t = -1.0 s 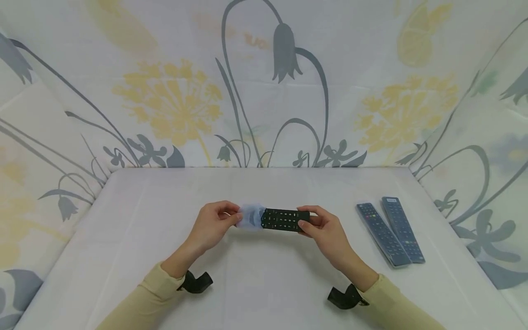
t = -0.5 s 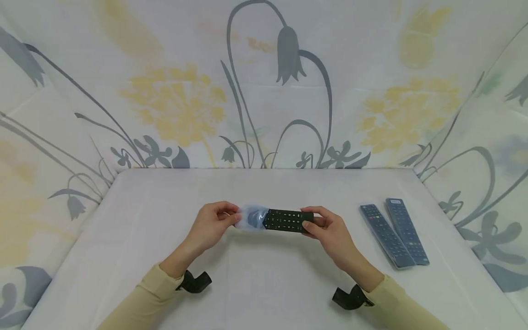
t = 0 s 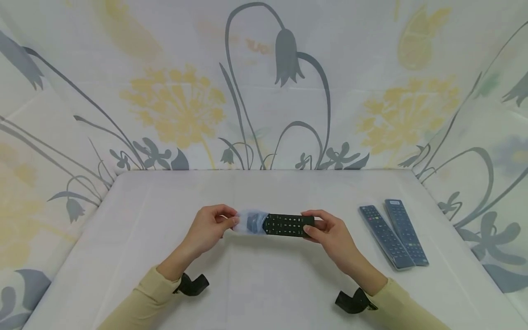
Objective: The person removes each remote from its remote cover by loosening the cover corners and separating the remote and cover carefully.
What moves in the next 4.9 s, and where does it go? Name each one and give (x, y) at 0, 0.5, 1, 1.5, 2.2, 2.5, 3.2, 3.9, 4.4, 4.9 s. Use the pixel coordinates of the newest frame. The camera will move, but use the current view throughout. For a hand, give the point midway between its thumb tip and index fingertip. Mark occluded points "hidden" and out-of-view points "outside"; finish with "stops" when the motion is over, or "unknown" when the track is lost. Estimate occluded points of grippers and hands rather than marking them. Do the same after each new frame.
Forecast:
left hand: (242, 218) (240, 217) (239, 217) (237, 218) (235, 217) (234, 217) (233, 218) (231, 217) stops

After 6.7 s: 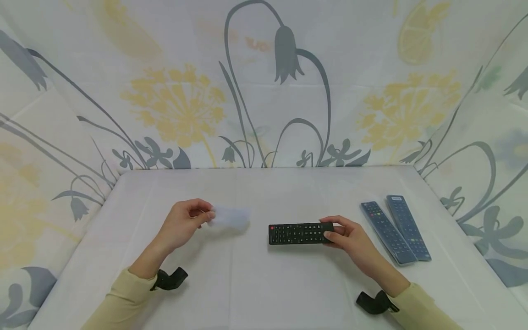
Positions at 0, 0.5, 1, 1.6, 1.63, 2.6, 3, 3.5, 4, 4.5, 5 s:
small black remote: (300, 234) (295, 251) (291, 250) (280, 242) (279, 242) (261, 235) (252, 229) stops
small translucent remote cover: (229, 218) (226, 219) (219, 230) (224, 227) (225, 227) (226, 225) stops
right hand: (323, 227) (316, 228) (309, 224) (294, 218) (294, 218) (271, 209) (263, 205) (257, 207) (257, 209) (261, 208) (270, 206)

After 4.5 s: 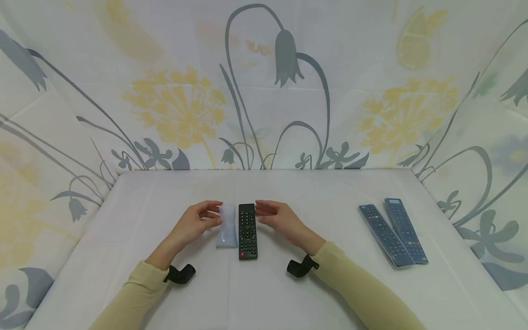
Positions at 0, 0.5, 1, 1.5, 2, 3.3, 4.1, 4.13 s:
right hand: (259, 210) (269, 208) (290, 205) (320, 204) (354, 201) (367, 216) stops

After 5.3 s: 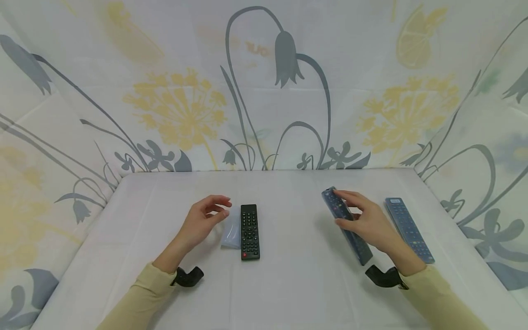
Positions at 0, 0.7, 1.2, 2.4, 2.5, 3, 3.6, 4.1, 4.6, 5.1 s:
long black remote in translucent cover: (347, 226) (312, 233) (294, 233) (291, 222) (292, 223) (290, 221) (289, 207) (286, 210) (281, 218) (275, 221)
left hand: (233, 206) (257, 219) (276, 227) (282, 240) (280, 241) (267, 230) (259, 214) (253, 202) (258, 197) (267, 198)
right hand: (335, 205) (306, 211) (294, 209) (301, 194) (304, 192) (313, 198) (321, 199) (316, 212) (304, 227) (292, 226)

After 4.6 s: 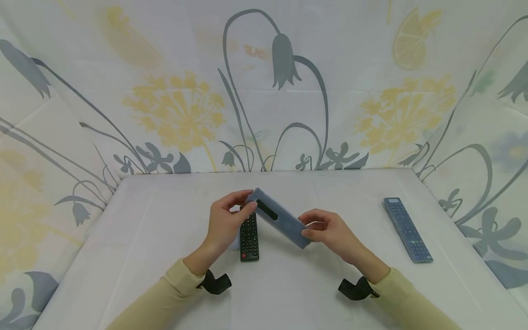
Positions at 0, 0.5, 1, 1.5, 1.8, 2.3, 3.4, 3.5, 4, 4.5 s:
left hand: (257, 197) (265, 199) (275, 202) stops
right hand: (302, 227) (290, 226) (283, 204) (282, 204) (281, 203) (282, 202) (280, 203) (281, 202) (283, 200) (287, 197)

